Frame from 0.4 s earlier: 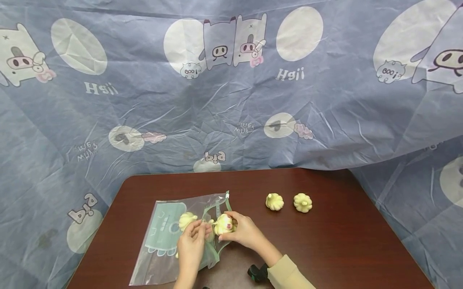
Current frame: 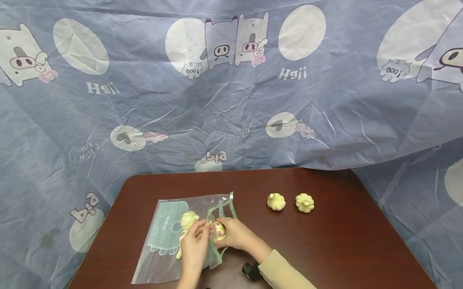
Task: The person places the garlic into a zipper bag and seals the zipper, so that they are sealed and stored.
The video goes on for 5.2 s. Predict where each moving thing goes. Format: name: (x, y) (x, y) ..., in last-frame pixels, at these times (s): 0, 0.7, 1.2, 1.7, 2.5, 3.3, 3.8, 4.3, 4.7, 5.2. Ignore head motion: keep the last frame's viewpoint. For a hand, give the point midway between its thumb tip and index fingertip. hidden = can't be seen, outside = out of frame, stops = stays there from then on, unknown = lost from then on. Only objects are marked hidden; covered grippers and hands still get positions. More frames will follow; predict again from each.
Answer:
pale yellow garlic bulb: (305, 203) (305, 203) (305, 203) (305, 203) (305, 203) (305, 203) (304, 202) (303, 202) (301, 201) (275, 206)
right hand: (220, 236) (217, 235) (232, 228) (279, 229) (315, 223) (315, 206) (308, 201) (308, 201) (306, 199) (278, 204)

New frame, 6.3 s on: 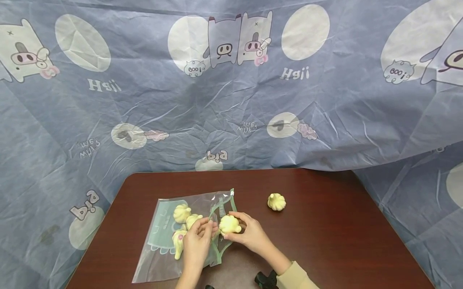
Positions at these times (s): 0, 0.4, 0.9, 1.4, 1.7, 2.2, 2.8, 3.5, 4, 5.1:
pale yellow garlic bulb: (229, 225) (224, 231) (221, 234) hidden hidden hidden hidden hidden hidden hidden
right hand: (231, 224) (224, 231) (221, 239) (219, 237) (221, 234) (239, 226) (274, 216) (291, 207) (283, 200) (279, 199)

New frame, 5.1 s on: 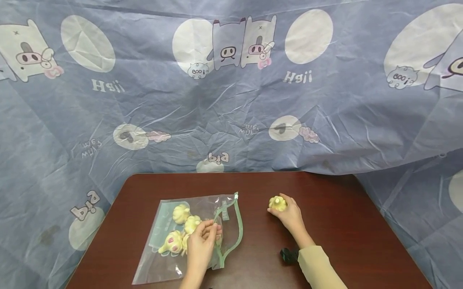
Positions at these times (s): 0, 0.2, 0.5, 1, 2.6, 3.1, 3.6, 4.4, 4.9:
pale yellow garlic bulb: (278, 204) (277, 204) (274, 205) (254, 214) hidden hidden hidden hidden hidden
left hand: (222, 223) (222, 223) (222, 224) (222, 223) (223, 223) (223, 223) (223, 223) (226, 226) (230, 230)
right hand: (280, 202) (280, 201) (276, 201) (254, 213) unknown

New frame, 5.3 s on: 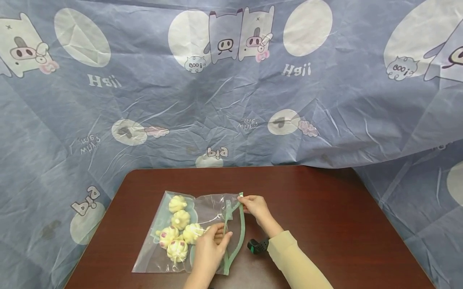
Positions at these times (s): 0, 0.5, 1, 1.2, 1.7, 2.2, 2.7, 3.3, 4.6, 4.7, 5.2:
left hand: (234, 229) (241, 240) (245, 244) (241, 237) (236, 203) (245, 188) (250, 191) (251, 193) stops
right hand: (244, 199) (247, 198) (248, 197) (250, 197) (250, 198) (251, 197) (252, 197) (252, 196) (253, 209) (253, 213) (251, 233)

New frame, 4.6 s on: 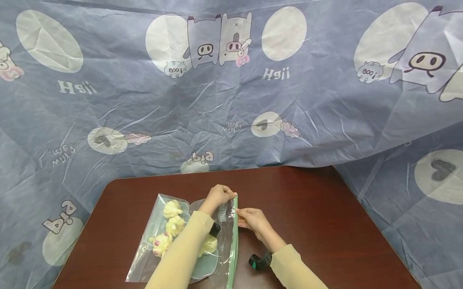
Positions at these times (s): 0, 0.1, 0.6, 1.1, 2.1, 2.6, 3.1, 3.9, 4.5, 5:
clear zipper bag with green seal: (182, 237) (182, 237) (182, 237) (182, 238) (182, 237) (182, 237) (195, 241) (205, 240) (210, 239) (217, 238)
pale yellow garlic bulb: hidden hidden hidden hidden hidden hidden hidden (189, 260) (196, 260) (203, 260)
pale yellow garlic bulb: hidden hidden hidden hidden hidden hidden hidden (200, 239) (207, 238) (213, 238)
pale yellow garlic bulb: (208, 244) (208, 244) (208, 244) (208, 244) (208, 244) (208, 244) (202, 256) (216, 247) (221, 247) (227, 247)
left hand: (240, 197) (240, 197) (240, 197) (240, 197) (241, 198) (239, 197) (230, 188) (172, 221) (166, 240) (170, 241)
right hand: (240, 212) (240, 216) (239, 237) (238, 260) unknown

